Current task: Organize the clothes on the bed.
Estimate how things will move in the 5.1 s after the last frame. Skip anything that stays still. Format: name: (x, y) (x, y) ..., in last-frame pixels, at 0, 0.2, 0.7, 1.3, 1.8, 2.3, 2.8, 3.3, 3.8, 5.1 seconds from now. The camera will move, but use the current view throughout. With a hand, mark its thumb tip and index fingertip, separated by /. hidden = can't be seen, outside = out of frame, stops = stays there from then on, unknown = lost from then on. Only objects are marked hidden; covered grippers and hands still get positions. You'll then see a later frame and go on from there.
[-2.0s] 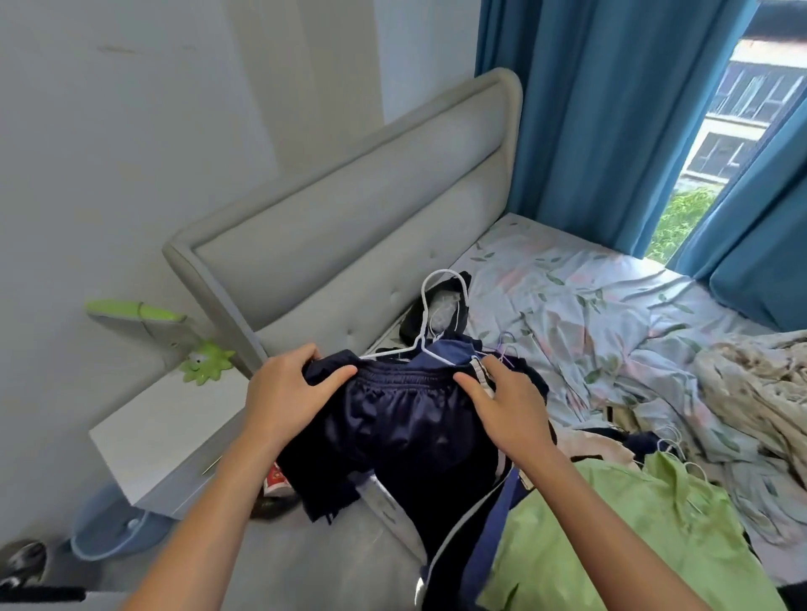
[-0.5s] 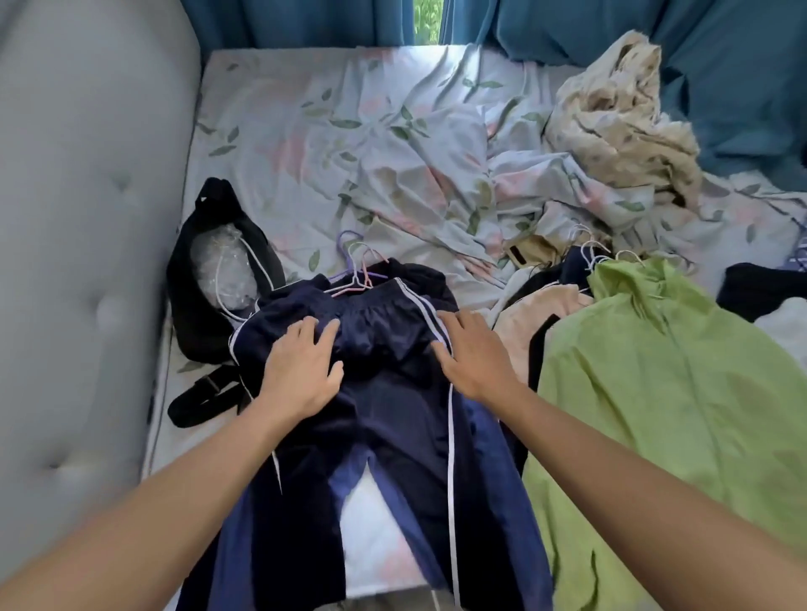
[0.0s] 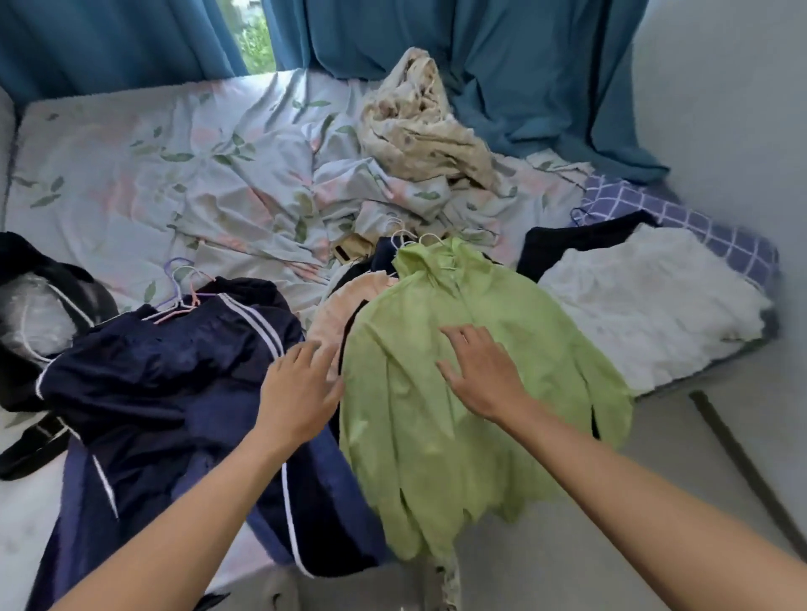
white ruffled skirt: (649, 302) (649, 302) (649, 302) (649, 302) (649, 302) (613, 335) (646, 312) (765, 309) outside outside
left hand: (340, 376)/(331, 352) (459, 354)/(444, 311) (774, 348)/(694, 305) (746, 244)/(681, 228) (669, 247)/(623, 239) (585, 271)/(561, 279) (659, 236)/(637, 257) outside outside unknown
right hand: (438, 360)/(444, 329) (573, 369)/(583, 335) outside outside (715, 237)/(706, 221) (651, 246)/(661, 232) (704, 219)/(722, 214) outside outside outside

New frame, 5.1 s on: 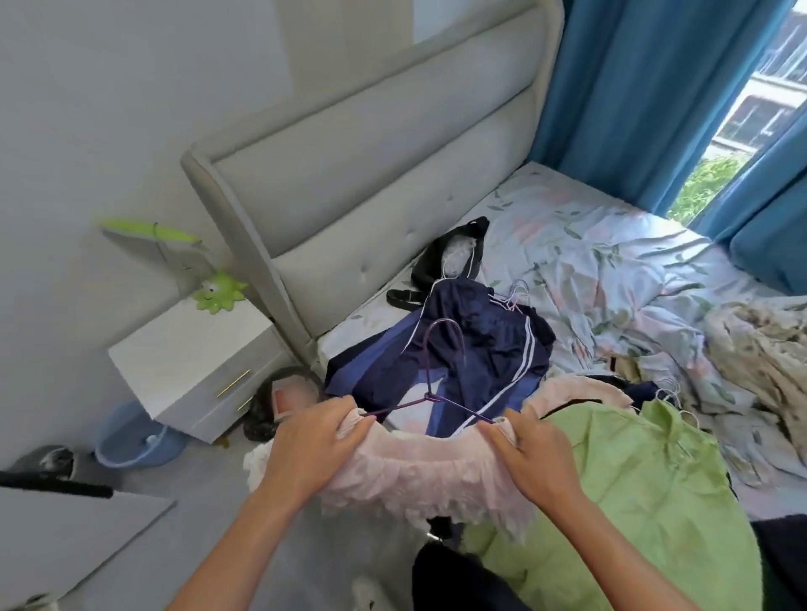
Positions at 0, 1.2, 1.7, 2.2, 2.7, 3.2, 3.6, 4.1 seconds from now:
white ruffled skirt: (416, 472) (450, 371) (445, 347) stops
black pleated skirt: (782, 554) (782, 554) (782, 554) (782, 554) (782, 554) (782, 554) (782, 554) outside
left hand: (369, 417)/(342, 430) (460, 304)/(467, 290) (512, 379)/(525, 366) (645, 556)/(662, 530) (747, 605)/(753, 575) outside outside outside
right hand: (485, 422)/(517, 446) (504, 335)/(521, 335) (542, 417)/(566, 423) outside outside outside outside outside

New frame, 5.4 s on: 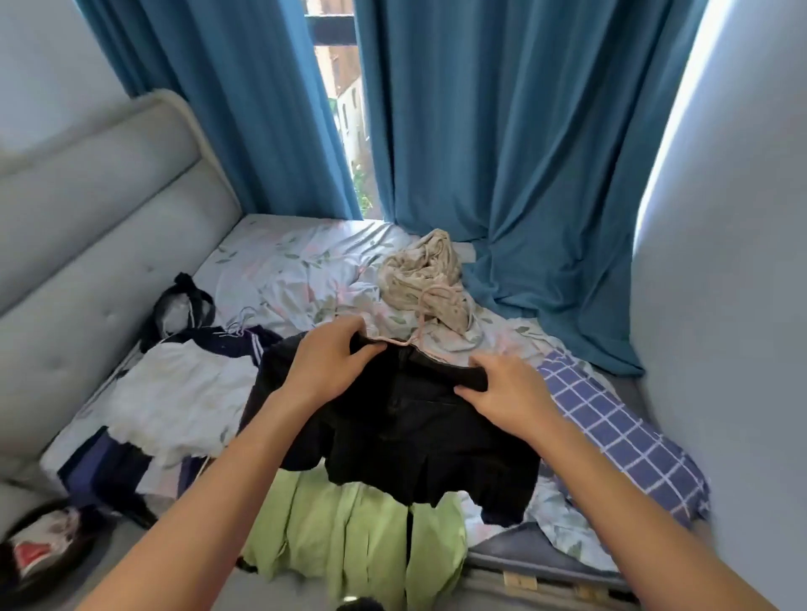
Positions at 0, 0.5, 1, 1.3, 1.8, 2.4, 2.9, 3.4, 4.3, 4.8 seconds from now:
black pleated skirt: (403, 422) (246, 508) (149, 505) (163, 465) (142, 441) (216, 427) (192, 411) stops
lime green zip jacket: (353, 529) (353, 529) (353, 529) (353, 529) (353, 529) (353, 529) (353, 529) (353, 529) (339, 420) (335, 423)
left hand: (383, 343)/(356, 350) (138, 454)/(110, 492) (11, 448)/outside (17, 404)/outside (52, 349)/(27, 365) (174, 334)/(177, 331) (233, 358)/(241, 349) (326, 373)/(327, 367) (326, 381)/(316, 390) (318, 394)/(312, 396)
right hand: (452, 385)/(474, 378) (244, 464)/(274, 448) (118, 453)/(142, 441) (110, 407)/(135, 394) (108, 370)/(123, 369) (207, 350)/(212, 347) (268, 368)/(277, 360) (380, 391)/(392, 377) (388, 408)/(396, 410) (385, 403)/(395, 406)

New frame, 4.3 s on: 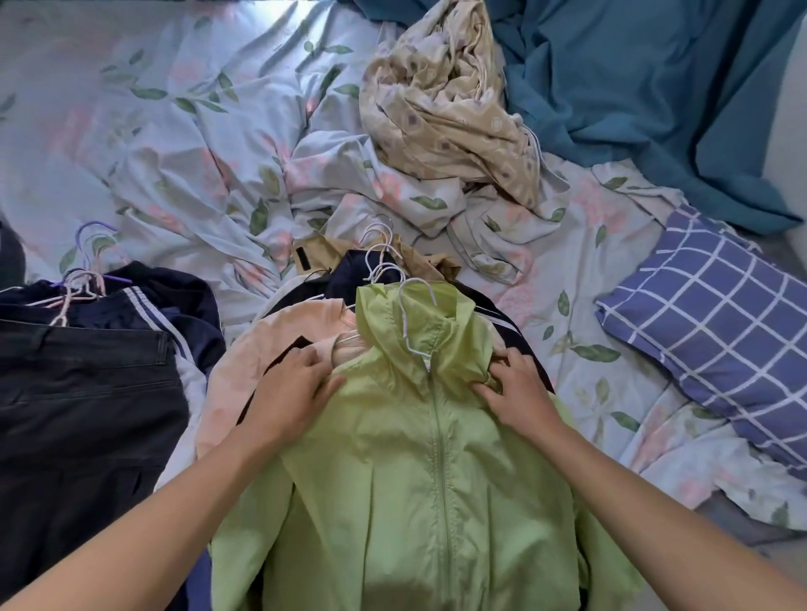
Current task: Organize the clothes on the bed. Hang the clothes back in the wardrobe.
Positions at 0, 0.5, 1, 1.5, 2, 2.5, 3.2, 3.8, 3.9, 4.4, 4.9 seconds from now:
lime green zip jacket: (429, 485) (423, 491) (427, 483) (428, 489) outside hidden hidden hidden hidden hidden hidden
left hand: (344, 375)/(323, 392) (328, 393)/(315, 400) (332, 382)/(328, 380) (328, 382)/(334, 383) (233, 495)/(248, 471) unknown
right hand: (472, 386)/(483, 384) (465, 379)/(477, 374) (463, 373)/(474, 367) (477, 377)/(492, 388) (531, 480)/(569, 517) unknown

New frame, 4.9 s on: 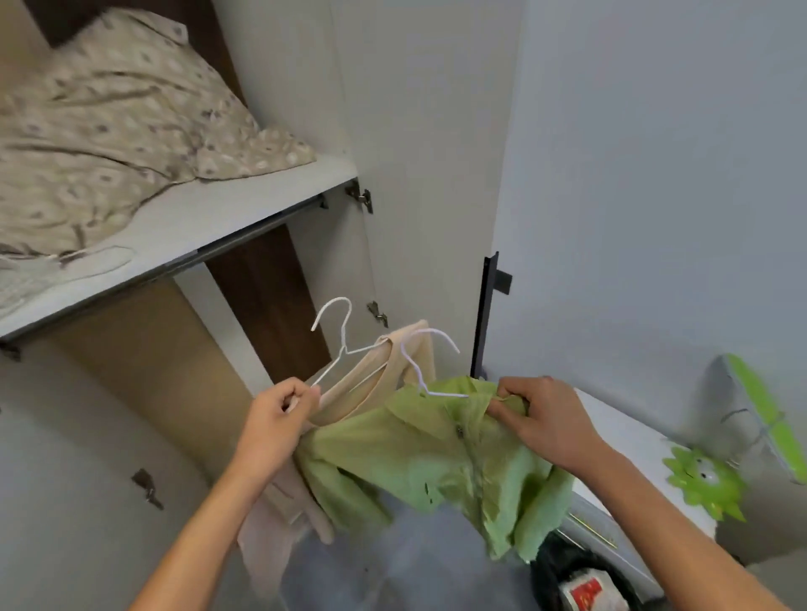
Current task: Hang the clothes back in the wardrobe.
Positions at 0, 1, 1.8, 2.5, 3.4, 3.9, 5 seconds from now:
lime green zip jacket: (441, 454) (282, 356) (304, 297) (345, 317) (338, 298) (345, 303) (313, 254)
pale pink long-sleeve top: (334, 422) (285, 309) (294, 268) (300, 357) (291, 348) (299, 352) (279, 358)
left hand: (318, 389)/(315, 414) (263, 372)/(238, 384) (296, 319)/(284, 325) (265, 317)/(262, 340) (259, 316)/(253, 332) (264, 325)/(259, 339) (251, 310)/(239, 331)
right hand: (491, 402)/(508, 415) (313, 309)/(323, 310) (285, 308)/(293, 309) (326, 273)/(320, 282) (311, 240)/(314, 249) (317, 245)/(316, 248) (294, 305)/(308, 307)

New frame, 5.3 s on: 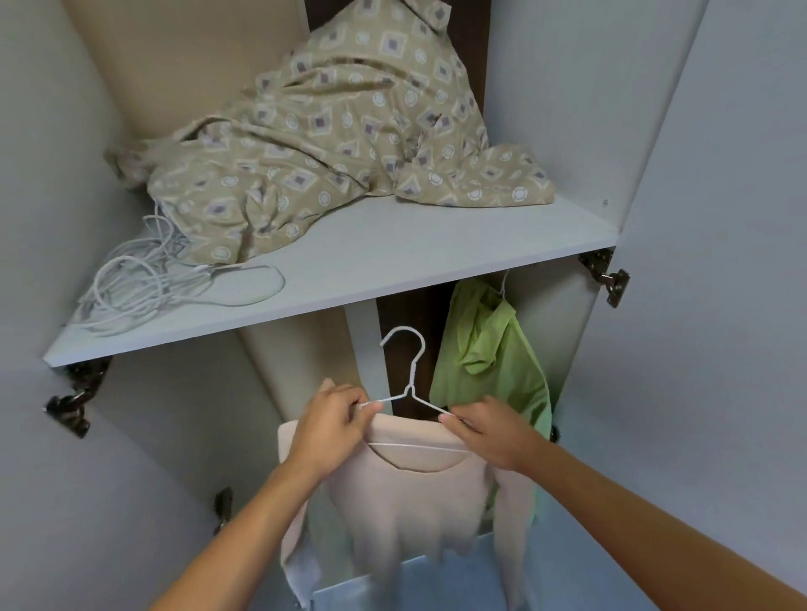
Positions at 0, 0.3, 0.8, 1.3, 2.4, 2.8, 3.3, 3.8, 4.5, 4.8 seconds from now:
pale pink long-sleeve top: (410, 504) (433, 503) (454, 474) (466, 428) (505, 399) (509, 401) (474, 368) (474, 368) hidden hidden
left hand: (380, 400)/(365, 420) (391, 397)/(384, 405) (416, 378)/(411, 370) (449, 326)/(437, 312) (462, 321)/(457, 314) (448, 329)/(442, 322) (415, 347)/(411, 335) (340, 444)/(320, 425) unknown
right hand: (443, 415)/(470, 433) (453, 424)/(472, 438) (459, 407)/(476, 423) (472, 349)/(485, 364) (498, 319)/(499, 328) (502, 331)/(509, 334) (482, 347)/(491, 329) (373, 425)/(373, 400) unknown

